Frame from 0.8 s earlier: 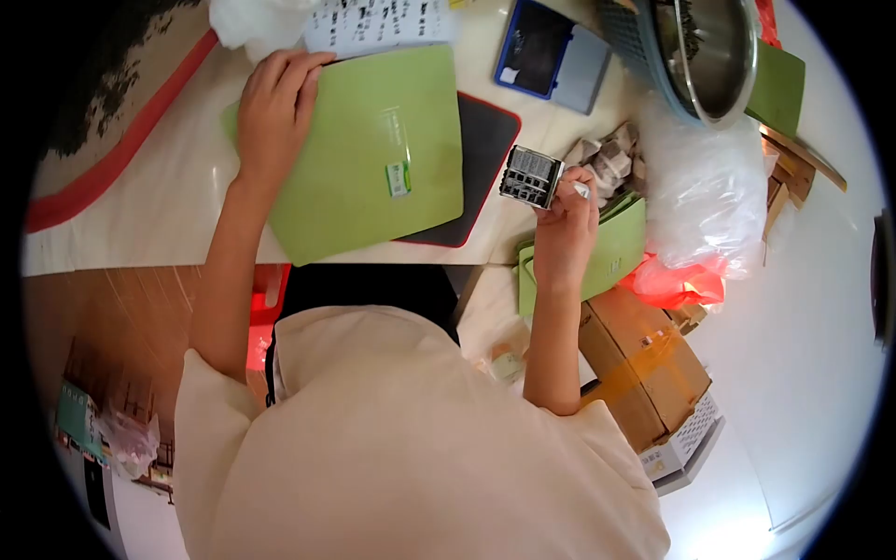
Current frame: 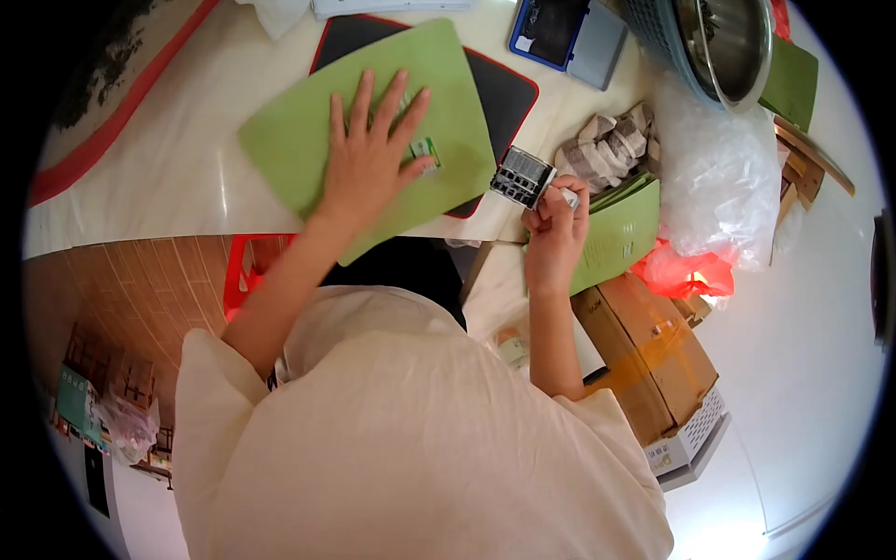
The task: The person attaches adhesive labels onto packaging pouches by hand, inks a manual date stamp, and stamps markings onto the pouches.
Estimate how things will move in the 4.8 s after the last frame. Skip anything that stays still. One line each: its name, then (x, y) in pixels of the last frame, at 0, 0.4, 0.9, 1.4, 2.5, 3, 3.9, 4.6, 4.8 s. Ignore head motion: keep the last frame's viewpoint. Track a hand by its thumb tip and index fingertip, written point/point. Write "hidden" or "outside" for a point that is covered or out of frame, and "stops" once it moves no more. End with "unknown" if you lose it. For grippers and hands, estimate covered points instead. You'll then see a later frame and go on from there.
green packaging pouch: (378, 137) (369, 116) (372, 117) hidden (371, 117) (373, 111) (635, 253) (757, 203) (753, 190)
metal manual date stamp: (528, 181) (492, 168) (457, 147) (445, 144) (437, 144) (680, 283) (644, 352) (662, 401) (664, 390)
left hand: (422, 153)/(421, 90) (433, 155)/(438, 106) (430, 165)/(439, 99) unknown
right hand: (552, 189)/(557, 189) (497, 180)/(513, 172) (455, 164)/(469, 151) (443, 165)/(456, 150) (437, 158)/(448, 142) (699, 294)/(699, 261) (657, 355)/(654, 351) (663, 399)/(663, 396) (666, 391)/(664, 386)

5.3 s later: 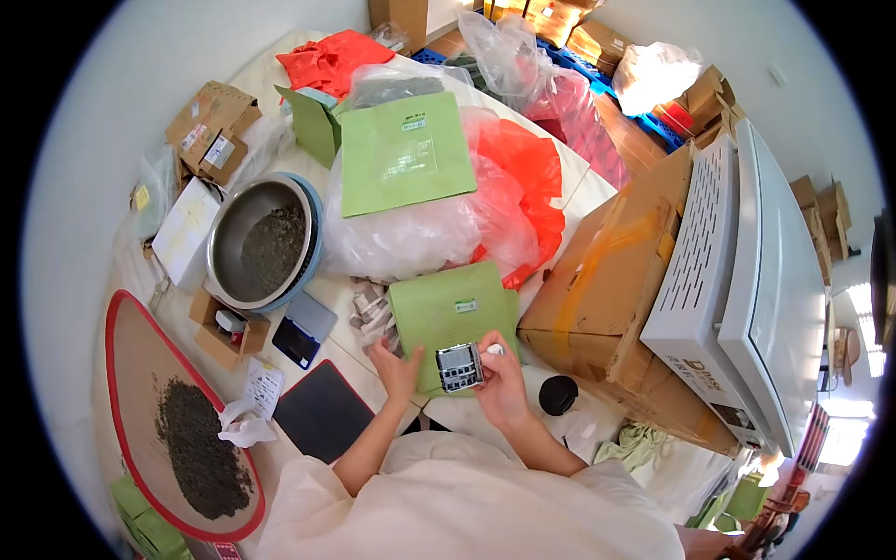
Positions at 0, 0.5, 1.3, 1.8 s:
metal manual date stamp: (462, 365) (466, 375) (344, 405) (332, 423)
green packaging pouch: (451, 322) (439, 331) (314, 438) (338, 426)
left hand: (417, 346)/(385, 337) (398, 362)/(391, 362) (278, 440)/(268, 430) (346, 429)/(320, 413)
right hand: (481, 355)/(485, 350) (488, 364)/(488, 361) (345, 395)/(347, 393) (335, 425)/(331, 417)

